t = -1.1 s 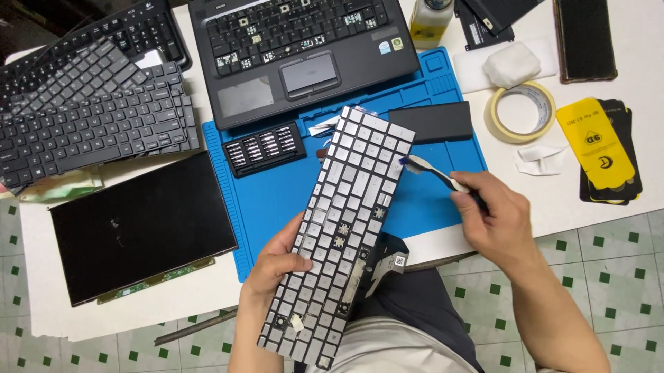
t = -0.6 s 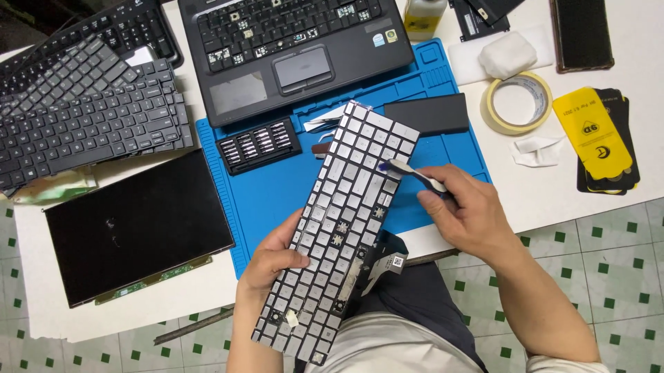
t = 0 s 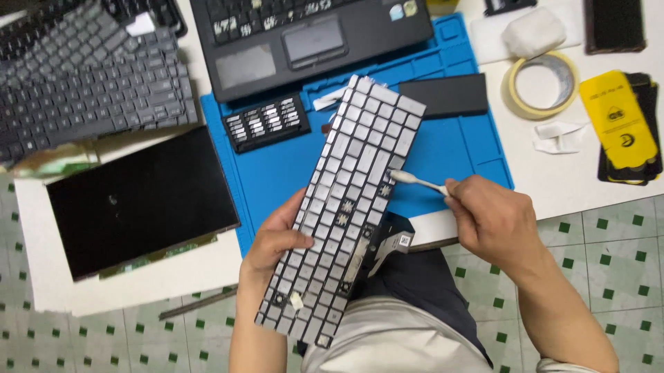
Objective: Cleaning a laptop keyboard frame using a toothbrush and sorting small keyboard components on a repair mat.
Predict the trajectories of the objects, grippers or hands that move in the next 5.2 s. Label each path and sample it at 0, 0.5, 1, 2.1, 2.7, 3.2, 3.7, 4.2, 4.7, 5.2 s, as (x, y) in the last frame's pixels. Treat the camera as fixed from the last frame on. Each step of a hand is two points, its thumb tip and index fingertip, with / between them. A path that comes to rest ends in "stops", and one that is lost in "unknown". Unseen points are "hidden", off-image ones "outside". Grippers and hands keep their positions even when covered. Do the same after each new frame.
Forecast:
silver laptop keyboard: (341, 211) (353, 174) (364, 173) (371, 177) (365, 197) (349, 227) (339, 238) (319, 190) outside outside
toothbrush: (438, 189) (399, 233) (405, 220) (407, 203) (426, 170) (395, 214) (428, 123) (411, 121) outside outside
left hand: (311, 244)/(321, 179) (326, 207)/(332, 151) (335, 206)/(340, 149) (339, 186)/(345, 148) (333, 196)/(347, 160) (318, 227)/(333, 186) (311, 235)/(329, 193) (281, 181)/(302, 135) (180, 170)/(199, 150) (169, 196)/(185, 182)
right hand: (450, 195)/(454, 203) (415, 236)/(412, 234) (423, 227)/(418, 228) (419, 211)/(416, 208) (442, 184)/(432, 175) (430, 211)/(410, 204) (443, 145)/(438, 137) (371, 143)/(379, 157) outside outside

